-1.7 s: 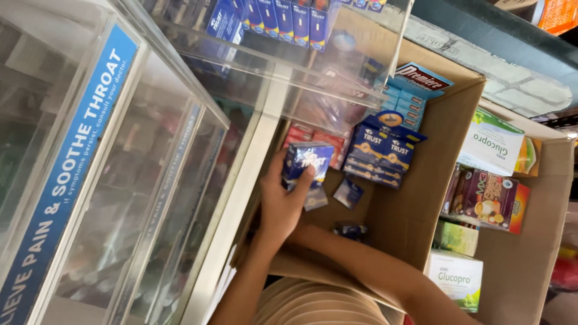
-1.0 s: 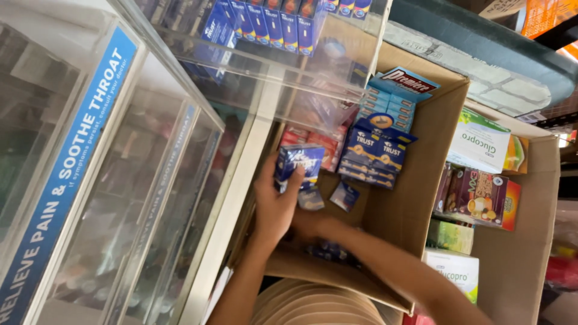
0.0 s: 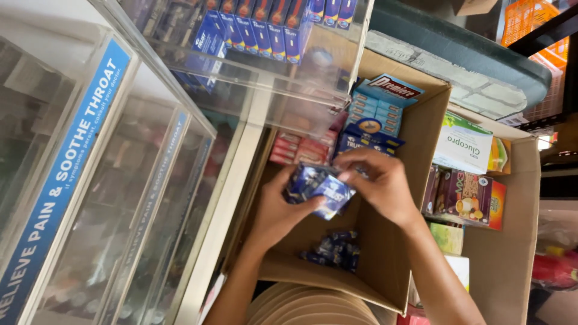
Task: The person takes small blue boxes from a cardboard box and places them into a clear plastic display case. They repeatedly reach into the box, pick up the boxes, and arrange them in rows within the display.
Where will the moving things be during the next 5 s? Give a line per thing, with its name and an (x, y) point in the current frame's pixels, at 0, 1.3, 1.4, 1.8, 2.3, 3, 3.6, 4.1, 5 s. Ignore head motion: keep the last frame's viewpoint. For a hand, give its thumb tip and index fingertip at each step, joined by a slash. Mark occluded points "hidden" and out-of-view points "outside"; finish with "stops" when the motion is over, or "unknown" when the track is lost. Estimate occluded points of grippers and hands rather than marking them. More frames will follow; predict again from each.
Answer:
stack of blue Trust boxes with cream stripe: (318, 189) (282, 181) (288, 184) (299, 183) (308, 187) (314, 178) (268, 186) (269, 184) (260, 185)
blue Trust boxes with cream stripe: hidden hidden hidden hidden hidden (360, 171) (289, 74) (241, 66) (217, 62)
left hand: (323, 200)/(312, 169) (292, 196)/(254, 153) (295, 197)/(259, 153) (304, 196)/(272, 155) (312, 198)/(280, 158) (311, 180)/(294, 148) (257, 186)/(232, 159) (260, 180)/(233, 154) (249, 176)/(225, 147)
right hand: (345, 178)/(342, 164) (300, 206)/(292, 192) (304, 211)/(294, 194) (356, 176)/(367, 137) (362, 171)/(366, 151) (359, 182)/(359, 155) (308, 102)/(318, 84) (268, 107)/(260, 79) (265, 98)/(245, 87)

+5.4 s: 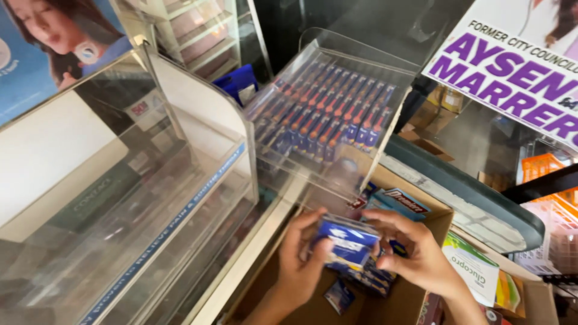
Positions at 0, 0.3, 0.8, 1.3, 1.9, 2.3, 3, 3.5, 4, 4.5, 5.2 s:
stack of blue Trust boxes with cream stripe: (345, 244) (401, 220) (345, 169) (294, 147) (277, 136) stops
small stack of blue Trust boxes: hidden hidden hidden hidden hidden hidden (332, 277) (332, 244) (325, 240) (319, 233) (325, 219)
blue Trust boxes with cream stripe: hidden hidden hidden hidden hidden hidden hidden hidden outside (356, 286) (383, 230)
left hand: (323, 237)/(313, 209) (353, 240)/(352, 205) (344, 228)/(339, 185) (342, 233)/(339, 188) (335, 230)/(335, 193) (341, 269)/(327, 268) (334, 255)/(333, 248) (326, 252)/(323, 230) (321, 249)/(316, 227) (314, 235)/(312, 212) (324, 243)/(309, 207)
right hand: (372, 255)/(365, 218) (409, 228)/(411, 211) (350, 185)/(351, 176) (314, 177)/(322, 169) (333, 196)/(328, 188) (350, 314)/(348, 300) (346, 289)/(339, 281) (341, 312)/(329, 298) outside (371, 289)/(359, 269) (395, 240)/(400, 218)

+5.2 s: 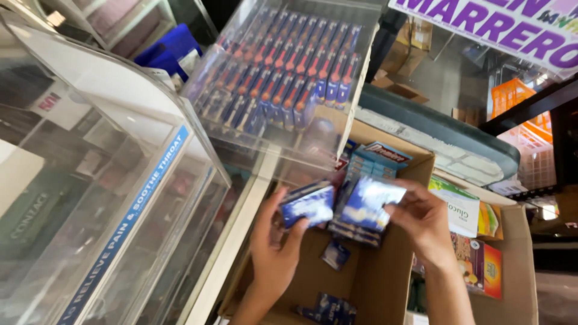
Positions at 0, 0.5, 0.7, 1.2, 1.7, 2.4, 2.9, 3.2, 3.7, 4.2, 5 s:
small stack of blue Trust boxes: (307, 206) (260, 204) (255, 205) (236, 211) (250, 210) (360, 165) (286, 131) (289, 126) (276, 132) stops
blue Trust boxes with cream stripe: (372, 204) (354, 150) (310, 155) (270, 127) (259, 122) stops
left hand: (311, 227)/(289, 190) (260, 218)/(222, 192) (257, 220)/(220, 195) (242, 226)/(205, 205) (247, 224)/(220, 201) (307, 201)/(295, 164) (298, 198)/(288, 160) (296, 195)/(289, 160) (294, 214)/(288, 194) (312, 253)/(309, 246) (318, 251)/(313, 233)
right hand: (384, 210)/(387, 186) (367, 156)/(368, 149) (324, 163)/(329, 154) (277, 164)/(288, 160) (299, 166)/(300, 166) (372, 166)/(366, 167) (297, 159)/(306, 151) (281, 156)/(287, 150) (352, 207)/(346, 205) (338, 313)/(325, 301) (329, 257)/(323, 242)

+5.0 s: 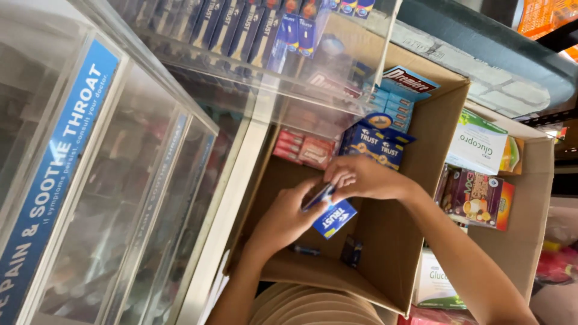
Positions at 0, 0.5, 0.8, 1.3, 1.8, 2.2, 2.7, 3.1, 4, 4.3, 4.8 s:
blue Trust box with light blue swirl: (332, 215) (345, 199) (355, 194) (399, 165) (414, 162) (419, 158) (419, 156) (418, 156) (415, 120) (338, 98) (340, 81)
left hand: (323, 199)/(315, 177) (339, 214)/(334, 167) (348, 190)/(334, 180) (352, 156)/(357, 145) (340, 115)/(342, 107) (329, 139)/(330, 128) (323, 145)/(325, 134) (322, 147)/(325, 136) (327, 162)/(329, 139) (326, 169)/(327, 142) (326, 172)/(327, 143)
right hand: (334, 202)/(326, 185) (366, 207)/(356, 185) (376, 191)/(365, 178) (405, 174)/(404, 164) (427, 172)/(425, 162) (432, 170)/(430, 161) (430, 168)/(429, 162) (428, 169)/(429, 159) (422, 133)/(417, 128) (345, 95)/(355, 98) (323, 80)/(332, 84)

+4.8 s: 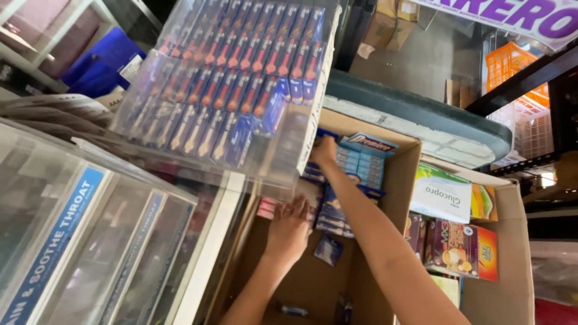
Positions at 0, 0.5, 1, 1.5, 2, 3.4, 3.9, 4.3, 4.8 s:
blue Trust box with red-orange swirl: (328, 249) (328, 249) (333, 256) (314, 272) (350, 252) (360, 235) (382, 231) (386, 231) (375, 239)
dark blue Trust box: (294, 311) (294, 311) (294, 311) (294, 311) (294, 311) (315, 254) (337, 236) (342, 158) (321, 141)
left hand: (308, 230)/(306, 202) (309, 224)/(306, 196) (328, 248)/(324, 247) (310, 273)/(321, 260) (341, 278)/(358, 232) (319, 228)/(326, 249) (333, 210)/(344, 198) (336, 156)/(326, 145) (316, 146)/(323, 138)
right hand: (304, 145)/(313, 148) (295, 145)/(299, 136) (348, 217)/(341, 201) (367, 256)/(366, 246) (364, 254)/(367, 239) (379, 240)/(380, 229) (403, 239)/(401, 229) (405, 241)/(403, 231) (398, 246)/(399, 234)

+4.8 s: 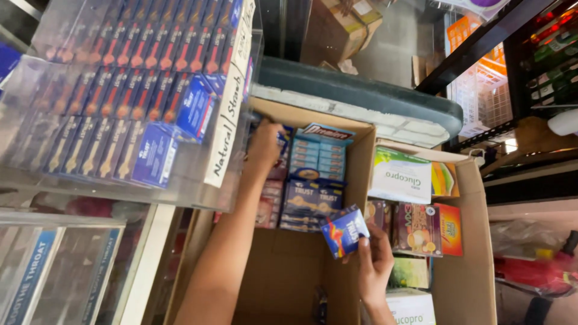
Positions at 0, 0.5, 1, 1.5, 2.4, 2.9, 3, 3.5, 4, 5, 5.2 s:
blue Trust box with red-orange swirl: (346, 231) (346, 233) (349, 232) (356, 232) (362, 232) (370, 217) (369, 216) (358, 215) (319, 217) (138, 266) (120, 262)
dark blue Trust box: (278, 137) (277, 140) (269, 151) (269, 151) (269, 151) (269, 151) (269, 151) (269, 151) (269, 151) hidden hidden
blue Trust box with cream stripe: (320, 305) (320, 305) (320, 305) (323, 316) (318, 234) (307, 225) (309, 218) (292, 227) (296, 248) (213, 163) (195, 151)
left hand: (277, 142)/(283, 133) (276, 160)/(281, 152) (297, 176)/(298, 161) (319, 312)/(327, 307) (313, 251)/(319, 221) (307, 233)/(302, 199) (299, 219)/(302, 207) (297, 241)/(300, 220) (298, 258)/(303, 239) (150, 291)/(122, 271) (131, 288)/(62, 270)
right hand: (363, 239)/(365, 225) (365, 239)/(364, 226) (368, 237)/(368, 224) (376, 239)/(372, 229) (385, 236)/(377, 226) (394, 231)/(397, 224) (388, 232)/(393, 226) (379, 233)/(384, 226) (341, 250)/(351, 224) (239, 173)/(253, 156) (217, 177)/(234, 164)

